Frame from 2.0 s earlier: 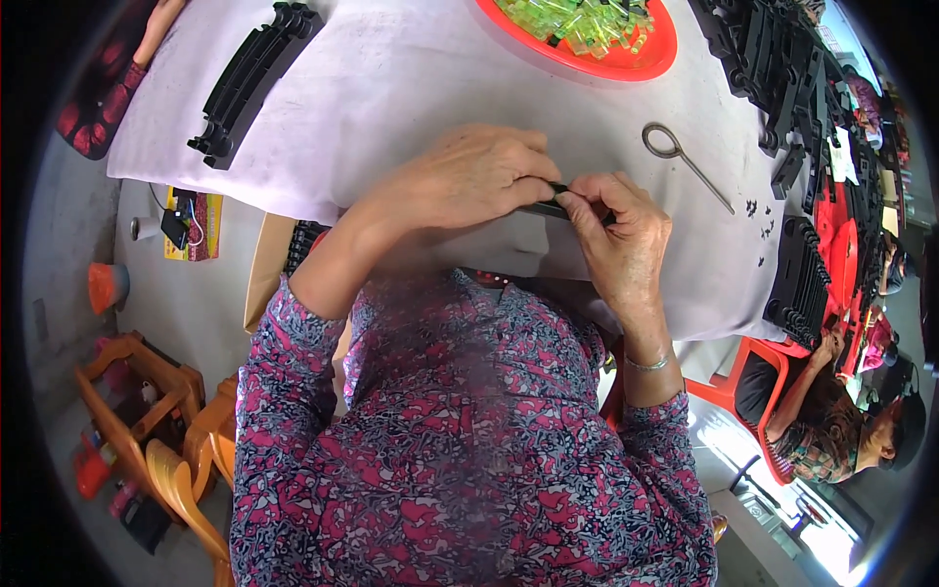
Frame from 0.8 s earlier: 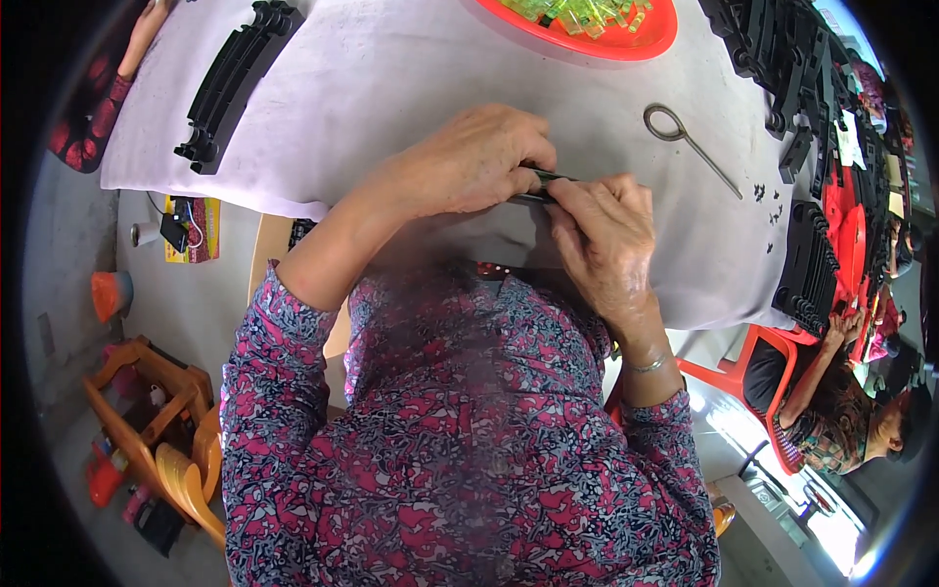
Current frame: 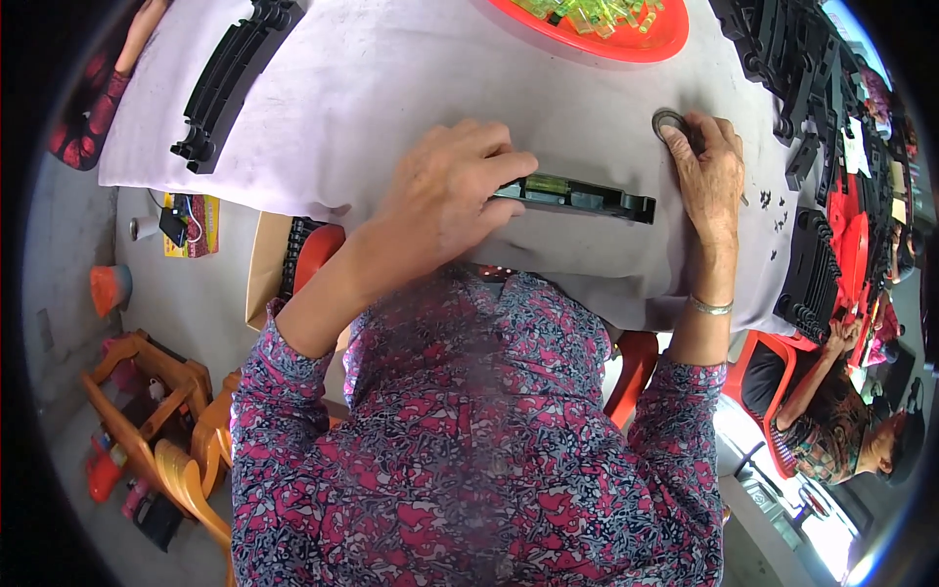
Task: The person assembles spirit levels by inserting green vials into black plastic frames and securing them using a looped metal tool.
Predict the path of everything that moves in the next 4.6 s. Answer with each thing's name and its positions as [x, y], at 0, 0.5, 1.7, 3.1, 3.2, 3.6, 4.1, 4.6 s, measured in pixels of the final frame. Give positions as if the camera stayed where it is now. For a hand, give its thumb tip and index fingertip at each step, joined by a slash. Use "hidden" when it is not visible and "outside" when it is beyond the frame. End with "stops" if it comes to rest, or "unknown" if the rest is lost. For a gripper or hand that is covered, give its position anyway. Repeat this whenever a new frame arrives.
looped metal tool: [698, 150] [739, 170] [658, 189] [721, 172] [717, 159] [711, 169] stops
small black plastic strip: hidden hidden hidden hidden hidden hidden outside [696, 22]
left hand: [510, 209]/[527, 165] [516, 207]/[527, 167] [523, 204]/[530, 165] [522, 219]/[533, 155] [524, 215]/[538, 155] [408, 74]/[418, 79] [416, 92]/[407, 149] [436, 96]/[429, 123]
right hand: [665, 129]/[685, 120] [721, 140]/[716, 146] [722, 97]/[673, 182] [695, 133]/[697, 153] [692, 138]/[697, 144] [700, 41]/[694, 37] outside [706, 21]/[705, 15]

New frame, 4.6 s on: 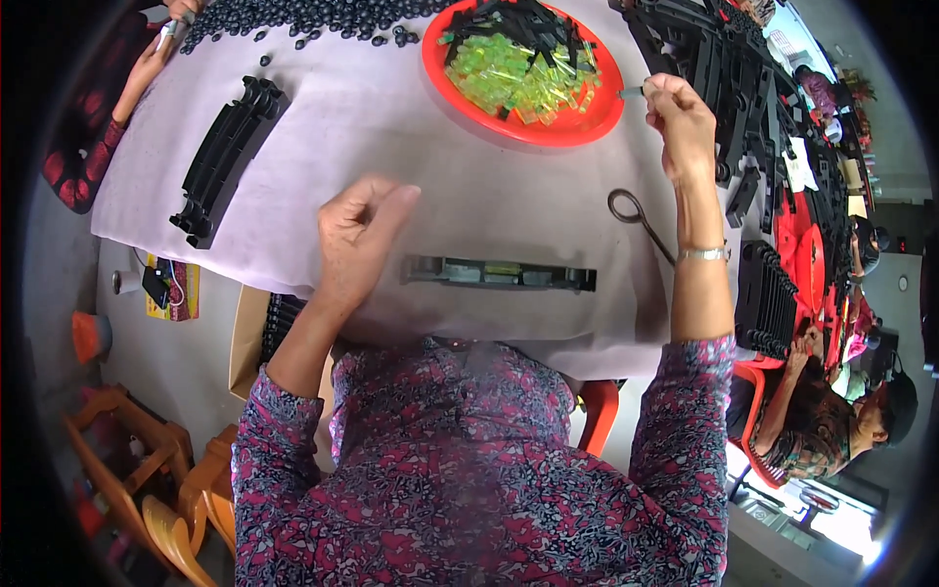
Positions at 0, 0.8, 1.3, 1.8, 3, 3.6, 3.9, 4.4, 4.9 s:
small black plastic strip: [634, 92] [543, 297] [538, 286] [556, 274] [517, 267] stops
left hand: [408, 191]/[403, 214] [515, 309]/[519, 307] [514, 301]/[519, 286] [507, 302]/[517, 266] [487, 301]/[491, 263] [482, 306]/[487, 267] [478, 310]/[485, 272] [461, 306]/[492, 282] [460, 306]/[496, 281]
right hand: [643, 91]/[643, 84] [553, 311]/[561, 293] [546, 295]/[553, 286] [590, 273]/[595, 270] [541, 262]/[540, 269] [543, 258]/[543, 269] [540, 257]/[541, 270] [540, 257]/[541, 267] [553, 258]/[550, 261]

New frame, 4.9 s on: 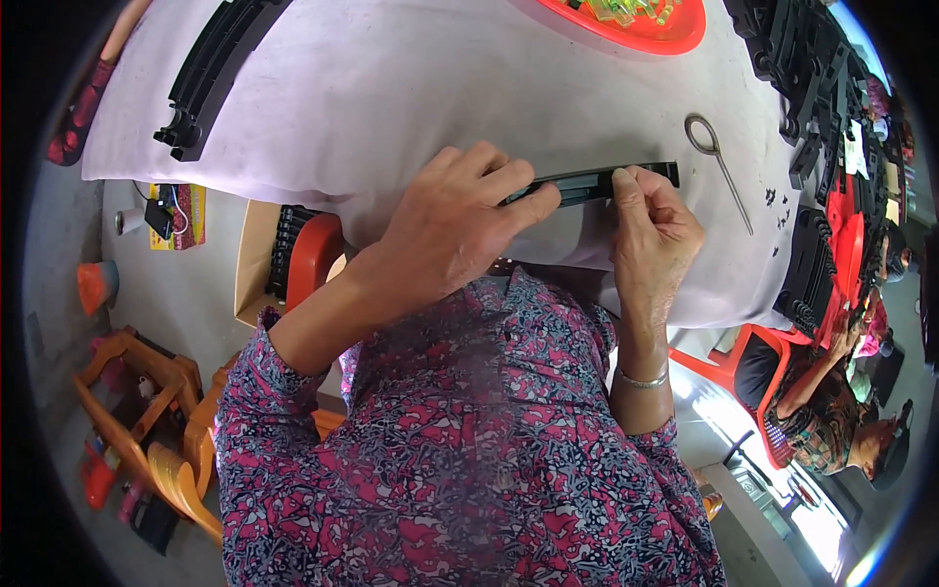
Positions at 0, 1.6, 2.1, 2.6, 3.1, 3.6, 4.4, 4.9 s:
black plastic spirit level frame: [566, 188] [557, 186] [552, 193] [551, 188] [581, 179] [571, 182] [552, 180] [546, 179]
looped metal tool: [722, 163] [722, 163] [722, 163] [722, 163] [715, 160] [705, 157] [780, 211] [717, 193]
left hand: [501, 221]/[548, 193] [505, 221]/[540, 199] [499, 244]/[538, 208] [504, 222]/[537, 198] [546, 218]/[573, 192] [528, 195]/[555, 183] [531, 200]/[560, 181] [529, 204]/[567, 183]
right hand: [617, 174]/[612, 178] [582, 221]/[570, 198] [590, 235]/[572, 209] [572, 227]/[566, 200] [704, 143]/[720, 133] [701, 132]/[708, 126] [857, 182]/[812, 204] [807, 153]/[735, 197]

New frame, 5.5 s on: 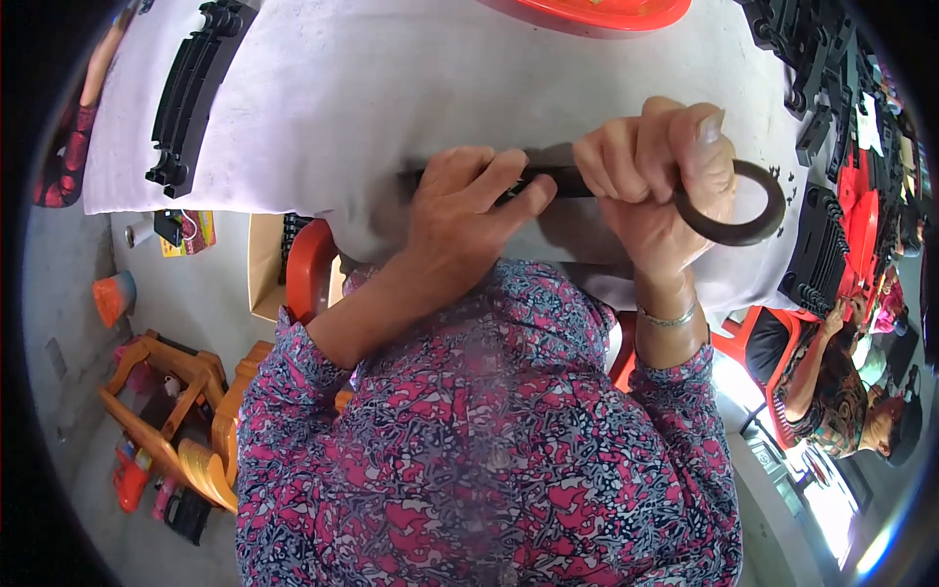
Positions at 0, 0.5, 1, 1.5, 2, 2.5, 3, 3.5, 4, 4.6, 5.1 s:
looped metal tool: [660, 186] [670, 168] [648, 227] [690, 175] [690, 175] [676, 184] [685, 169] [681, 169] [687, 176] [686, 172] [679, 167]
left hand: [519, 210]/[543, 184] [518, 211]/[542, 187] [517, 213]/[541, 185] [509, 196]/[539, 182] [511, 195]/[532, 180] [515, 205]/[534, 181] [511, 197]/[535, 179] [511, 196]/[530, 177] [508, 194]/[529, 176] [511, 195]/[534, 178] [515, 196]/[546, 179]
right hand: [636, 135]/[627, 191] [723, 93]/[673, 172] [683, 178]/[652, 228] [748, 130]/[701, 184] [748, 135]/[701, 188] [742, 148]/[690, 203] [745, 138]/[702, 181] [744, 139]/[701, 175] [748, 151]/[705, 185] [745, 141]/[702, 176] [738, 137]/[698, 172]

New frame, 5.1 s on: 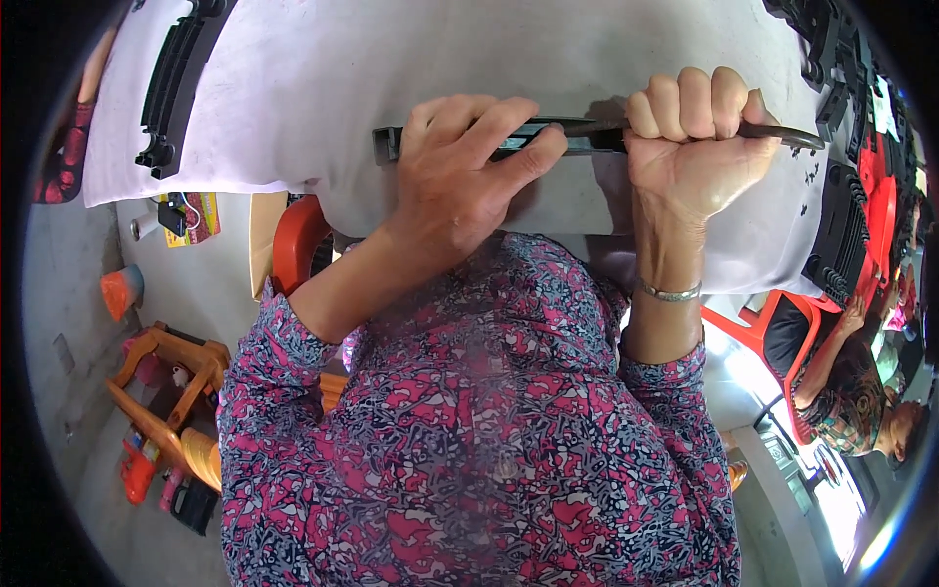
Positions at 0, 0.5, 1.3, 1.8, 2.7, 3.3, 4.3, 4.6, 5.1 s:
black plastic spirit level frame: [518, 136] [519, 137] [518, 137] [515, 139] [517, 139] [520, 137] [539, 144] stops
looped metal tool: [700, 128] [703, 130] [720, 141] [708, 138] [701, 147] [705, 134] [670, 124] [698, 129] [703, 137]
left hand: [518, 160]/[551, 139] [516, 162]/[544, 140] [515, 167]/[542, 142] [513, 161]/[543, 139] [517, 161]/[537, 140] [515, 162]/[539, 140] [519, 188]/[540, 153] [520, 170]/[541, 143] [520, 168]/[544, 142]
right hand: [762, 95]/[721, 133] [764, 96]/[724, 136] [791, 108]/[733, 153] [775, 98]/[722, 153] [781, 128]/[712, 157] [768, 99]/[713, 143] [685, 72]/[663, 147] [739, 84]/[692, 136] [755, 97]/[706, 149]

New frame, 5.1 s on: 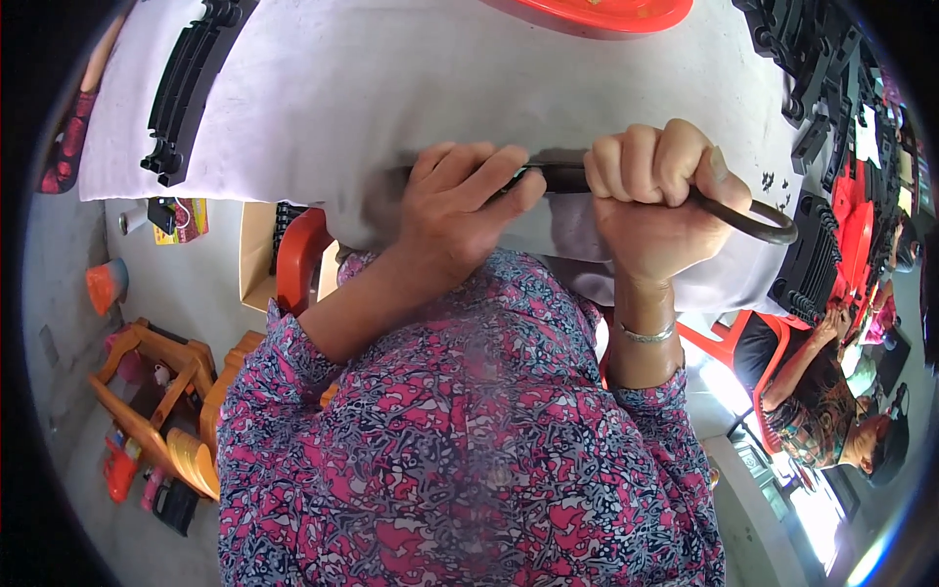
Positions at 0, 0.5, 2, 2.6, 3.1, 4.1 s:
black plastic spirit level frame: [524, 176] [527, 175] [531, 170] [561, 173] [569, 170] [569, 186]
looped metal tool: [671, 188] [644, 221] [729, 215] [701, 205] [699, 200] [699, 187]
left hand: [507, 200]/[530, 179] [507, 210]/[526, 183] [512, 190]/[519, 154] [525, 198]/[548, 177] [543, 178]/[549, 165] [554, 174]/[595, 163]
right hand: [721, 155]/[673, 197] [676, 176]/[640, 222] [802, 213]/[747, 225] [768, 193]/[719, 214] [764, 187]/[720, 208] [759, 170]/[725, 196]

